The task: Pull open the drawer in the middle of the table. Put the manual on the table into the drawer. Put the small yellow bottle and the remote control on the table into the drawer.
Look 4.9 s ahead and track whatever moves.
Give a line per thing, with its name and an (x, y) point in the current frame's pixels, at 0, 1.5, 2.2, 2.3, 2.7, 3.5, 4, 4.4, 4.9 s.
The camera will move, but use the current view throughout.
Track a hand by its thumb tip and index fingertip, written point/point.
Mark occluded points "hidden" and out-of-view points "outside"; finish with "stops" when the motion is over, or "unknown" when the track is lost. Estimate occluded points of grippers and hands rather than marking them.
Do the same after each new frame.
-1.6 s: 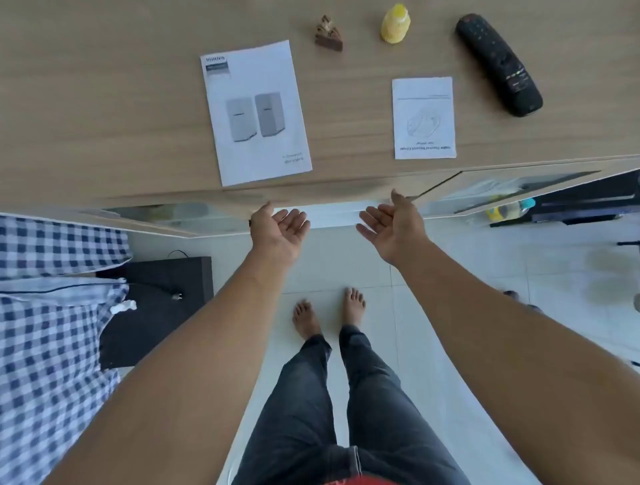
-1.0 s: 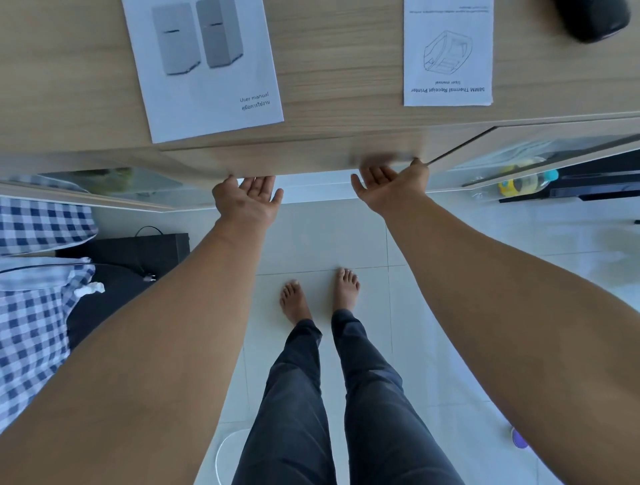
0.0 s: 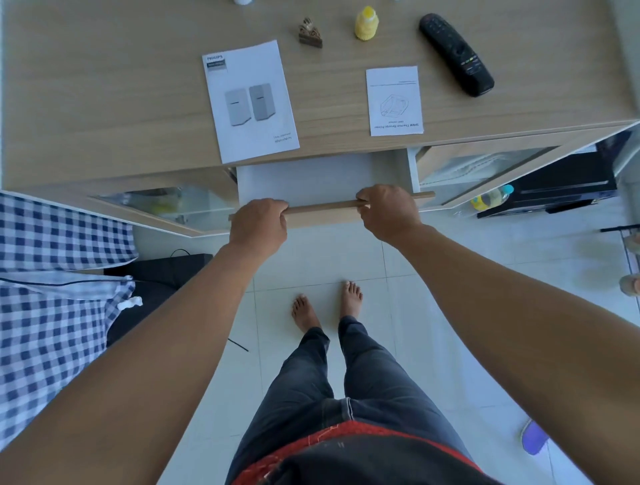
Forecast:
white drawer with wooden front: (328, 195) (340, 255) stops
large Philips manual: (251, 102) (254, 103) (300, 219) (306, 246) (292, 246) (296, 257) stops
small printer manual: (394, 101) (394, 101) (390, 118) (385, 128) (341, 178) (297, 259) stops
small yellow bottle: (366, 23) (366, 23) (366, 23) (366, 23) (366, 23) (366, 23) (366, 23) (357, 64) (346, 117)
black remote control: (456, 54) (456, 54) (456, 54) (456, 54) (456, 54) (456, 54) (456, 54) (461, 24) (444, 56)
left hand: (274, 214)/(281, 216) (255, 170)/(250, 117) (278, 269)/(295, 245) (276, 277)/(293, 251) (272, 283)/(281, 284) (251, 191)/(254, 195) (368, 25)/(367, 4) (361, 41)/(366, 39) (347, 127)/(346, 103)
right hand: (368, 205)/(364, 206) (366, 227)/(373, 206) (415, 150)/(403, 146) (408, 162)/(396, 154) (355, 213)/(344, 205) (313, 236)/(311, 225) (422, 82)/(424, 69) (456, 60)/(467, 36) (441, 91)/(453, 82)

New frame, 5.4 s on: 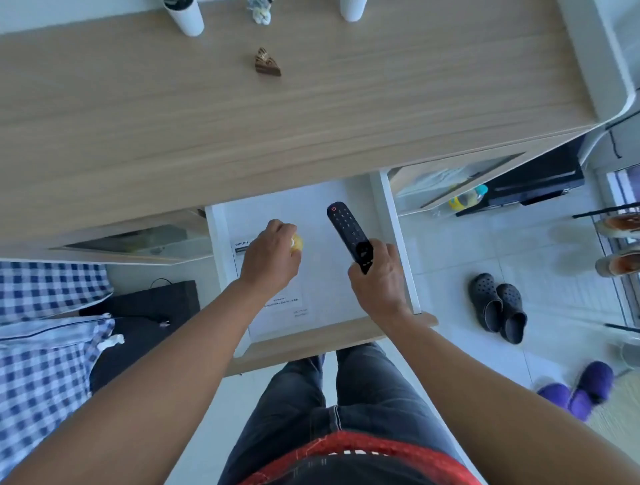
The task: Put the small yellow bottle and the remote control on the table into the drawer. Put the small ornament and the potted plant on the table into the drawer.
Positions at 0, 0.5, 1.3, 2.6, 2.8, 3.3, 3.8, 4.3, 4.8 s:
small yellow bottle: (296, 243) (321, 243) (311, 243) stops
black remote control: (352, 236) (362, 251) stops
small brown cake-slice ornament: (266, 63) (266, 63) (268, 66) (294, 200) (288, 228) (314, 217) stops
spiky plant in white pot: (352, 9) hidden hidden (350, 67) (354, 151) (356, 208) (353, 198) stops
rosette succulent in white pot: (185, 15) (185, 15) (185, 15) (185, 15) (185, 15) (185, 15) (185, 15) (185, 15) outside
left hand: (293, 253)/(291, 232) (314, 251)/(315, 235) (261, 74)/(260, 40) (293, 203)/(296, 190) (287, 232)/(286, 219) (311, 219)/(308, 209) (277, 234)/(282, 231) (200, 89)/(189, 81) outside
right hand: (359, 265)/(366, 247) (366, 279)/(377, 264) (343, 132)/(356, 108) (336, 74)/(351, 64) (339, 163)/(351, 147) (345, 217)/(360, 200) (342, 213)/(366, 197) (309, 136)/(325, 113) (261, 27)/outside

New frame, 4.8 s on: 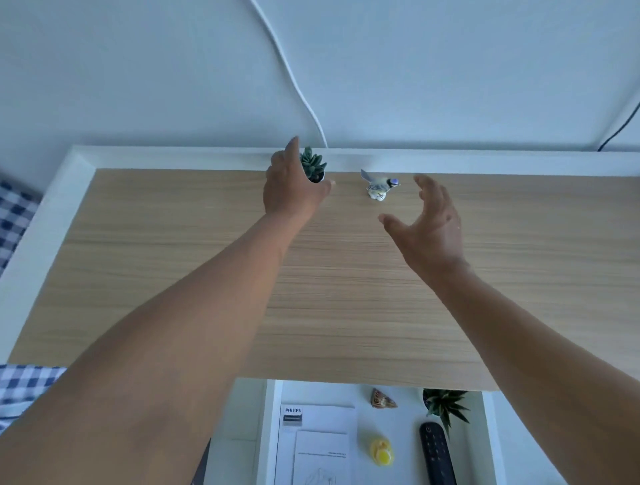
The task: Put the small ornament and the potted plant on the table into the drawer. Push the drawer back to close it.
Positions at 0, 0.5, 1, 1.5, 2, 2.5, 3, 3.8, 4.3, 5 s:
white drawer with wooden front: (380, 440) (380, 440) (380, 440) (380, 440) (380, 440) (380, 440) outside outside outside (382, 415)
rosette succulent in white pot: (312, 168) (308, 215) (295, 303) (320, 421) (342, 389) (341, 407) (341, 407) hidden hidden hidden
small bird figurine: (378, 186) (376, 190) (368, 193) (400, 386) outside outside outside outside outside hidden
left hand: (329, 181)/(297, 145) (326, 231)/(301, 191) (313, 322)/(287, 275) (331, 450)/(320, 399) (345, 399)/(330, 359) (330, 480)/(323, 437) outside outside (311, 467)/(316, 480) (311, 383)/(313, 382)
right hand: (383, 218)/(416, 182) (389, 201)/(384, 185) (368, 202)/(377, 200) (388, 361)/(395, 349) outside outside outside outside (468, 471)/(464, 477) (464, 384)/(462, 397)

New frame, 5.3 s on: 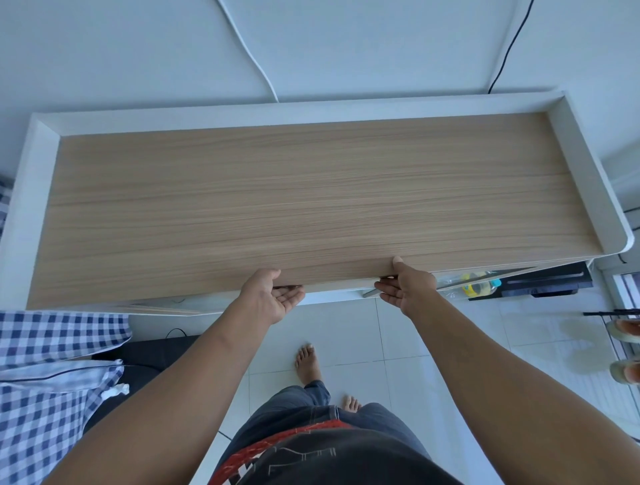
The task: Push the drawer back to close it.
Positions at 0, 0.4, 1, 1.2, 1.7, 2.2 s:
left hand: (284, 273)/(289, 282) (283, 272)/(287, 276) (288, 300)/(292, 307) (301, 302)/(299, 316) (307, 248)/(288, 213) (313, 235)/(290, 211)
right hand: (392, 261)/(392, 273) (393, 261)/(394, 271) (388, 284)/(387, 288) (376, 279)/(375, 282) (355, 247)/(371, 210) (349, 231)/(368, 206)

